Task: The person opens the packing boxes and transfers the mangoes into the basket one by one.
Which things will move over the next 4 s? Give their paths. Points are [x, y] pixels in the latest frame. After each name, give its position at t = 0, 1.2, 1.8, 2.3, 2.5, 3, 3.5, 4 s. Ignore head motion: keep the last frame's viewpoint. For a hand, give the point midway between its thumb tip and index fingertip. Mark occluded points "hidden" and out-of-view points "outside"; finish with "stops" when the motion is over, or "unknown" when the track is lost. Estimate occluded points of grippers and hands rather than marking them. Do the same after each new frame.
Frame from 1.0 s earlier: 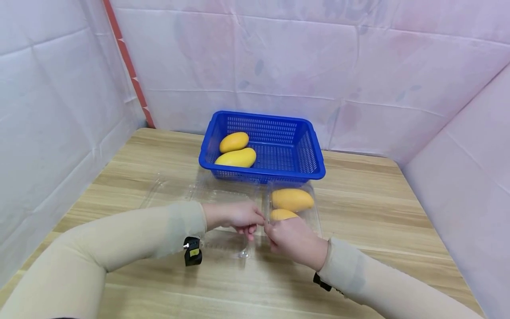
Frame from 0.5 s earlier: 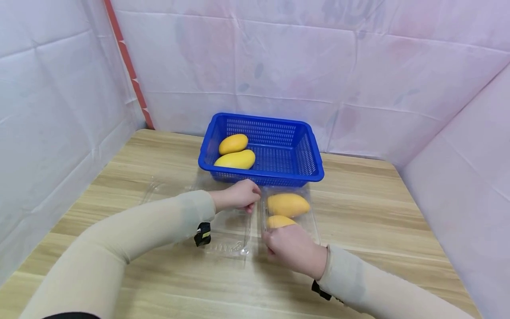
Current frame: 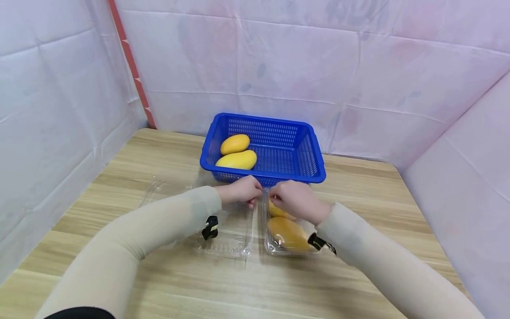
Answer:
left hand: [268, 198] [277, 200] stops
right hand: [280, 205] [281, 192] stops

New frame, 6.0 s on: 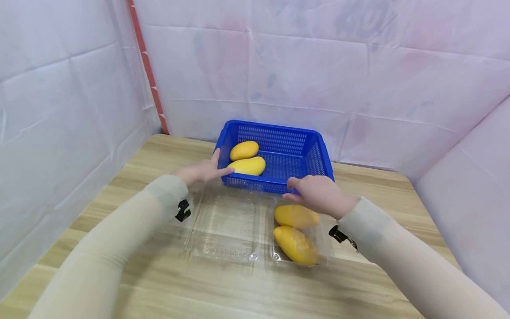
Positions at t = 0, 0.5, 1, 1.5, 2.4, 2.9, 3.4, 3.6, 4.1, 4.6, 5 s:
clear plastic clamshell box: [300, 229] [303, 228] [305, 227] [311, 227] [319, 227] stops
right hand: [295, 197] [309, 191] [324, 189] [337, 188] [360, 184] [367, 187] [366, 206] [366, 214] [364, 222] [365, 229] [364, 225]

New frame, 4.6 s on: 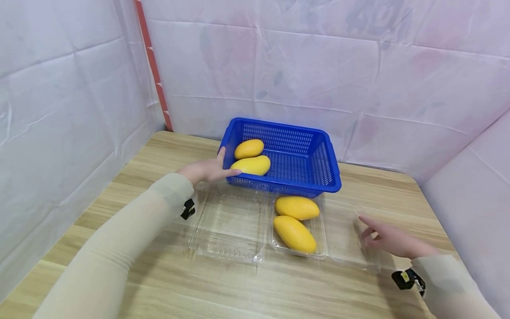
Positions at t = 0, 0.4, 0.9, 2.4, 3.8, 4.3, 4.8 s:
clear plastic clamshell box: [327, 231] [326, 231] [314, 227] stops
yellow-orange mango: [295, 234] [295, 234] [295, 234] [294, 232] [292, 225] [292, 220] [293, 220]
left hand: [238, 158] [238, 157] [239, 157] [240, 158] [236, 170] [237, 169] [240, 161]
right hand: [373, 233] [372, 229] [331, 225] [304, 240] [305, 235] [306, 226] [307, 224]

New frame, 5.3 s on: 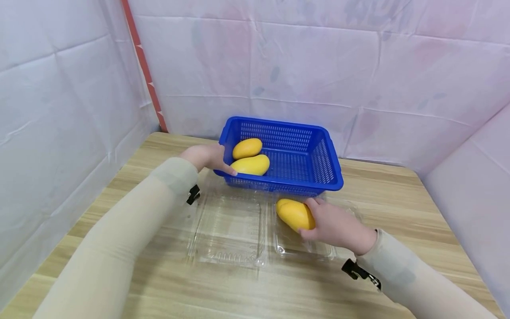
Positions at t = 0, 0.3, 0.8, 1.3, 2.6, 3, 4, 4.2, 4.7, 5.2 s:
yellow-orange mango: [300, 219] [301, 214] [303, 208] [305, 200] [306, 194] [308, 191] [311, 182] [310, 179] [309, 174] [309, 173]
right hand: [311, 222] [312, 216] [314, 212] [318, 203] [317, 196] [319, 193] [322, 184] [321, 181] [320, 176] [320, 174]

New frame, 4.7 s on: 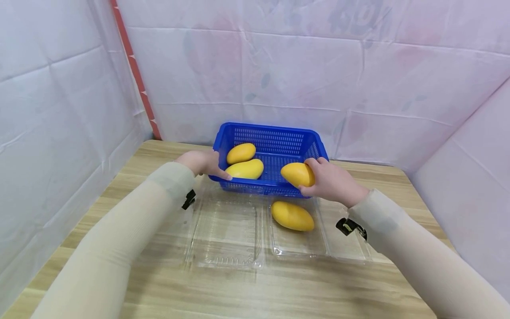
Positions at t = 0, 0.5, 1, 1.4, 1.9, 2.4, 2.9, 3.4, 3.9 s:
yellow-orange mango: [301, 176] [302, 175] [299, 171] [298, 168] [297, 165] [297, 163] [300, 161] stops
right hand: [312, 177] [312, 176] [310, 174] [308, 170] [306, 167] [307, 166] [309, 163] stops

